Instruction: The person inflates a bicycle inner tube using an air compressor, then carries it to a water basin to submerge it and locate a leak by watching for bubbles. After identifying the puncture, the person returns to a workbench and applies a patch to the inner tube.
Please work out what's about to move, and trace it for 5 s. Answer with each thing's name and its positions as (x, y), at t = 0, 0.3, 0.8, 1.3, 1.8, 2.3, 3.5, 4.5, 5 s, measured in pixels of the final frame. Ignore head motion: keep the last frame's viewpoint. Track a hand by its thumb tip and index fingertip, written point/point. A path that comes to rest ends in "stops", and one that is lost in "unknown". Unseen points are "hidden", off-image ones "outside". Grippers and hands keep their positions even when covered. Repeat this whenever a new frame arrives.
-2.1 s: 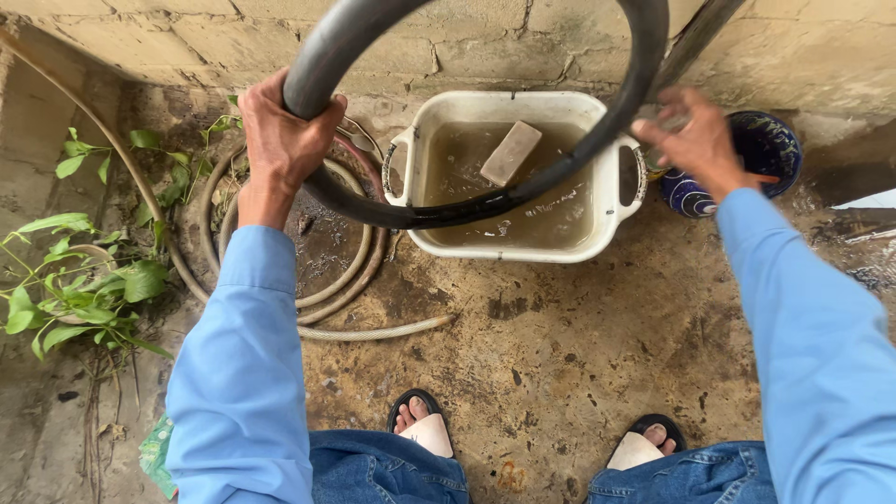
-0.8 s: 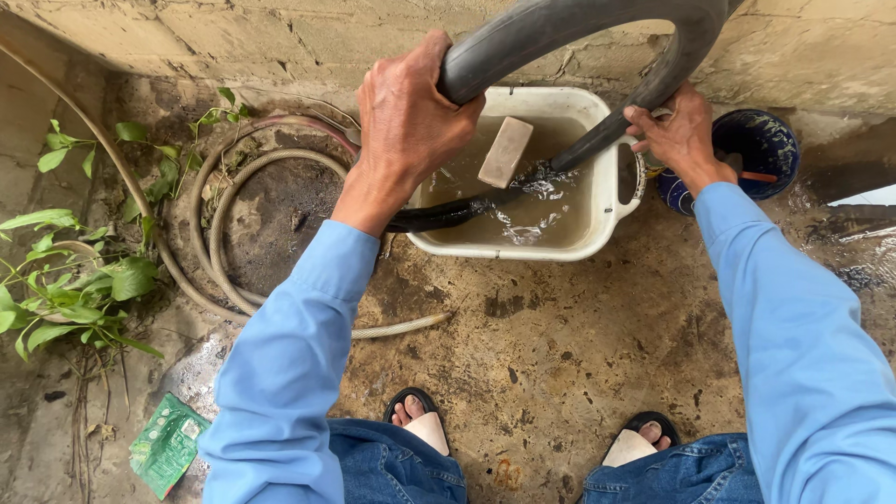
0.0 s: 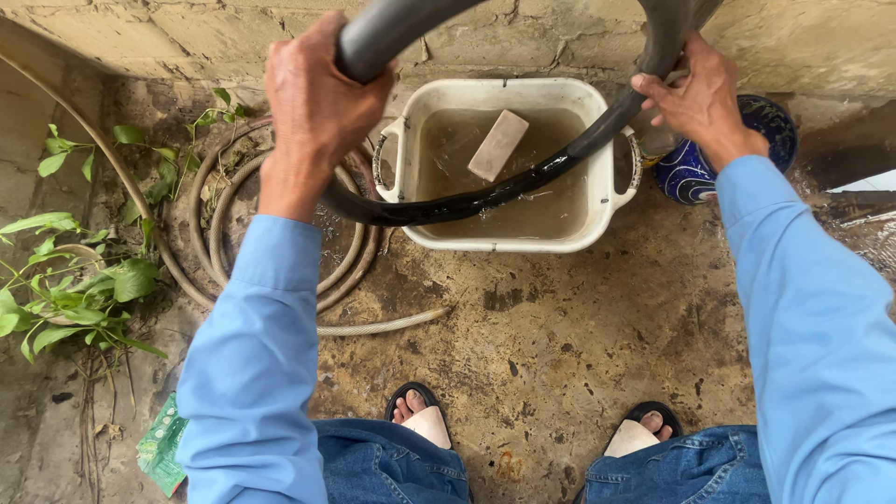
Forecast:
black bicycle inner tube: (469, 204) (474, 204) (477, 196) (482, 193) (482, 192) (473, 194) (478, 200) (476, 164) (469, 177)
left hand: (376, 63)/(359, 47) (357, 66)/(337, 55) (362, 72)/(352, 68) (371, 76)/(362, 68) (376, 80)/(365, 76) (387, 82)/(376, 76) (358, 117)/(330, 98) (387, 144)/(365, 131) (413, 167)/(351, 157)
right hand: (641, 82)/(658, 43) (652, 65)/(676, 21) (647, 55)/(670, 17) (630, 73)/(654, 37) (615, 89)/(634, 56) (606, 99)/(625, 70) (655, 61)/(683, 31) (662, 44)/(681, 24) (638, 60)/(655, 45)

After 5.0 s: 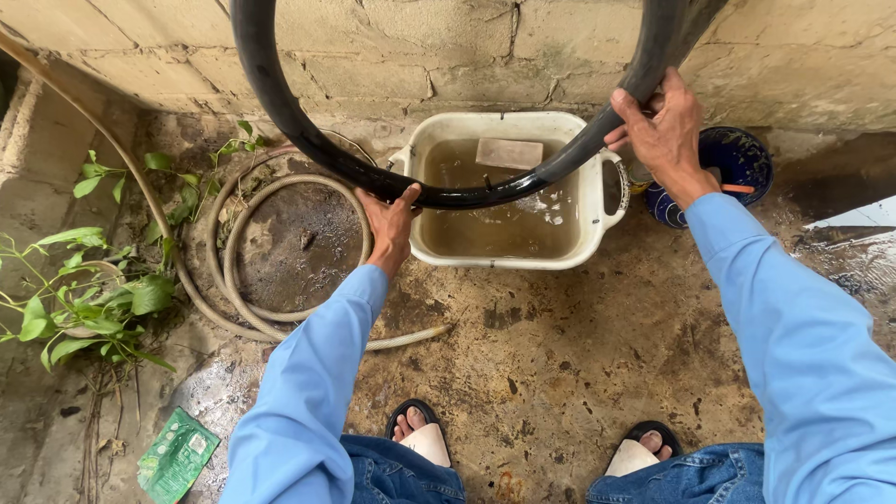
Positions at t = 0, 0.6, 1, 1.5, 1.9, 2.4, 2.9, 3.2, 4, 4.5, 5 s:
black bicycle inner tube: (469, 197) (468, 209) (478, 201) (490, 211) (496, 233) (496, 236) (497, 239) (498, 239) (494, 204) (505, 196) (502, 194)
left hand: (418, 189)/(361, 181) (422, 202)/(351, 189) (405, 191)/(363, 169) (409, 192)/(381, 171) (414, 201)/(389, 182) (418, 205)/(390, 184) (417, 205)/(390, 183) (417, 207)/(390, 183) (368, 145)/(348, 109) (381, 147)/(365, 105) (384, 143)/(373, 94)
right hand: (617, 93)/(632, 81) (610, 98)/(633, 81) (615, 113)/(639, 84) (602, 143)/(623, 113) (587, 162)/(604, 139) (585, 167)/(601, 147) (584, 173)/(600, 150) (585, 174)/(599, 151) (636, 107)/(659, 84) (634, 114)/(655, 88) (621, 124)/(638, 100)

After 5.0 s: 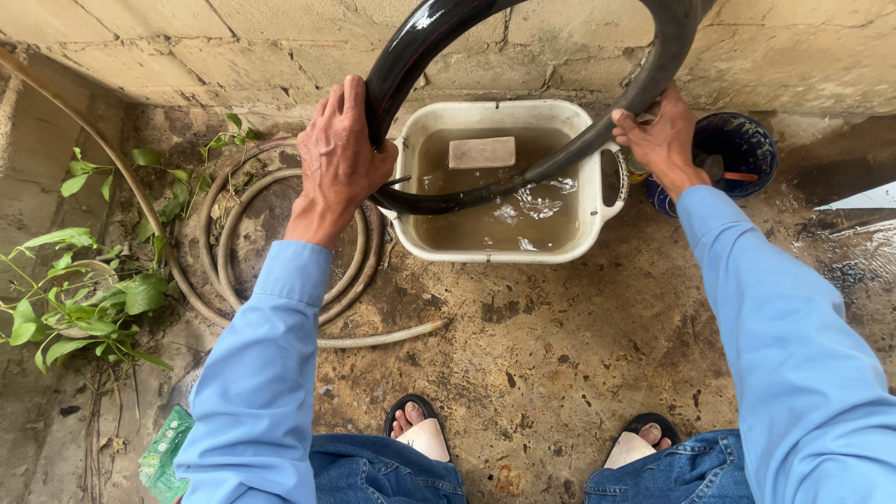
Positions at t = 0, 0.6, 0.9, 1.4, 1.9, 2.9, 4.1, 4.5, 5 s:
black bicycle inner tube: (497, 188) (497, 189) (493, 191) (491, 190) (492, 214) (482, 203) (496, 192) (502, 189) (497, 199)
left hand: (373, 137)/(360, 86) (376, 132)/(358, 74) (371, 124)/(347, 73) (366, 186)/(358, 176) (360, 188)/(349, 168) (411, 184)/(408, 164) (382, 205)/(374, 176) (384, 250)/(396, 225) (360, 228)/(359, 203)
right hand: (620, 112)/(638, 87) (608, 117)/(628, 93) (600, 124)/(618, 101) (607, 122)/(624, 99) (623, 83)/(645, 49) (601, 116)/(618, 93) (642, 31)/outside (649, 32)/outside (612, 97)/(628, 78)

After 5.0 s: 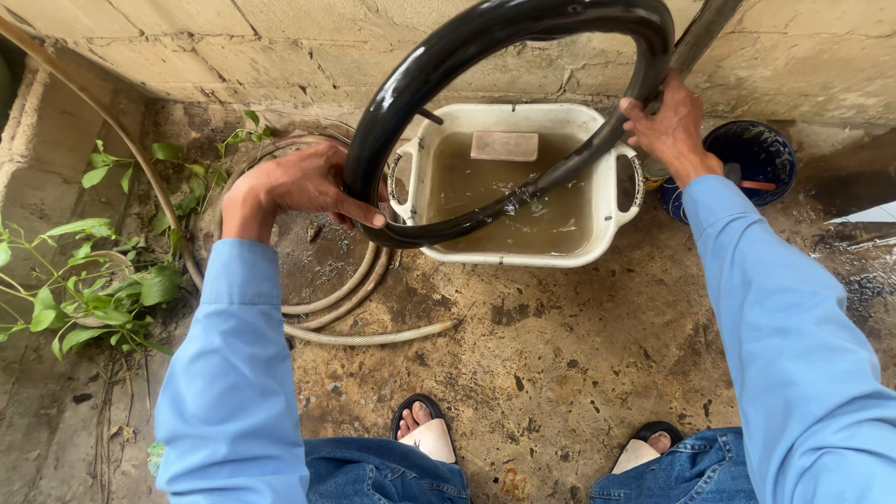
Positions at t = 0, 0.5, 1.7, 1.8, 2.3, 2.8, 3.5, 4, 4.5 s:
black bicycle inner tube: (511, 202) (506, 187) (515, 191) (519, 185) (520, 178) (514, 185) (515, 181) (510, 186) (517, 210)
left hand: (376, 225)/(375, 201) (422, 215)/(395, 192) (390, 193)/(376, 174) (381, 189)/(368, 171) (381, 197)/(378, 155) (379, 206)/(376, 181) (410, 183)/(399, 159) (390, 225)/(389, 178) (367, 203)/(362, 177)
right hand: (629, 102)/(645, 83) (613, 122)/(621, 116) (614, 118)/(623, 110) (626, 105)/(643, 88) (644, 55)/(667, 23) (615, 102)/(631, 78) (604, 112)/(616, 101) (605, 117)/(620, 109) (632, 74)/(662, 28)

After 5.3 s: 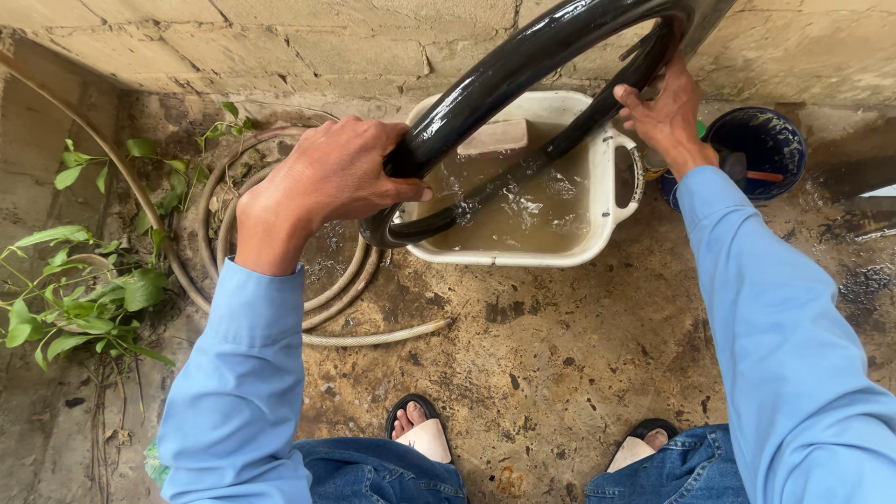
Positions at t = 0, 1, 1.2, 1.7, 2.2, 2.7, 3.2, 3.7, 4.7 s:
black bicycle inner tube: (518, 172) (516, 173) (516, 173) (519, 173) (516, 208) (527, 201) (491, 186) (512, 184) (502, 189)
left hand: (422, 195)/(394, 166) (425, 184)/(389, 161) (425, 186)/(389, 161) (419, 190)/(386, 157) (406, 128)/(383, 38) (367, 212)/(366, 167) (345, 122)/(326, 30) (426, 130)/(419, 40) (389, 99)/(373, 25)
right hand: (623, 90)/(651, 49) (613, 98)/(638, 60) (613, 98)/(638, 59) (625, 86)/(650, 52) (652, 67)/(684, 0) (685, 55)/(703, 30) (615, 90)/(652, 32) (634, 75)/(658, 38) (618, 79)/(651, 44)

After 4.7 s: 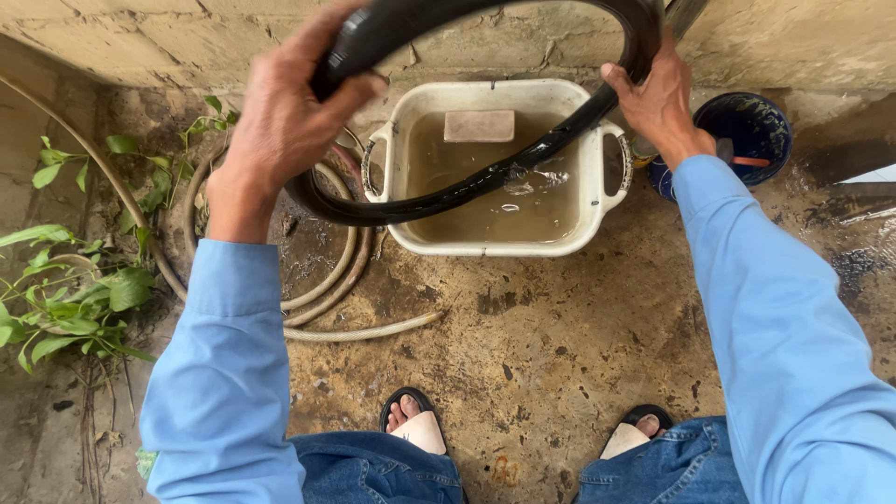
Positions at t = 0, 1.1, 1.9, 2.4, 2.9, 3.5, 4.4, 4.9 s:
black bicycle inner tube: (490, 178) (425, 259) (417, 264) (410, 264) (408, 260) (400, 267) (500, 175) (509, 191)
left hand: (372, 86)/(353, 8) (582, 273)/(574, 224) (556, 225)/(545, 226) (545, 221)/(544, 219) (537, 226)/(532, 222) (543, 227)/(528, 219) (484, 202)/(470, 187) (494, 216)/(479, 200)
right hand: (605, 65)/(637, 28) outside/(806, 2) outside/(751, 8) outside/(745, 10) outside outside (598, 74)/(620, 63) (599, 79)/(620, 81)

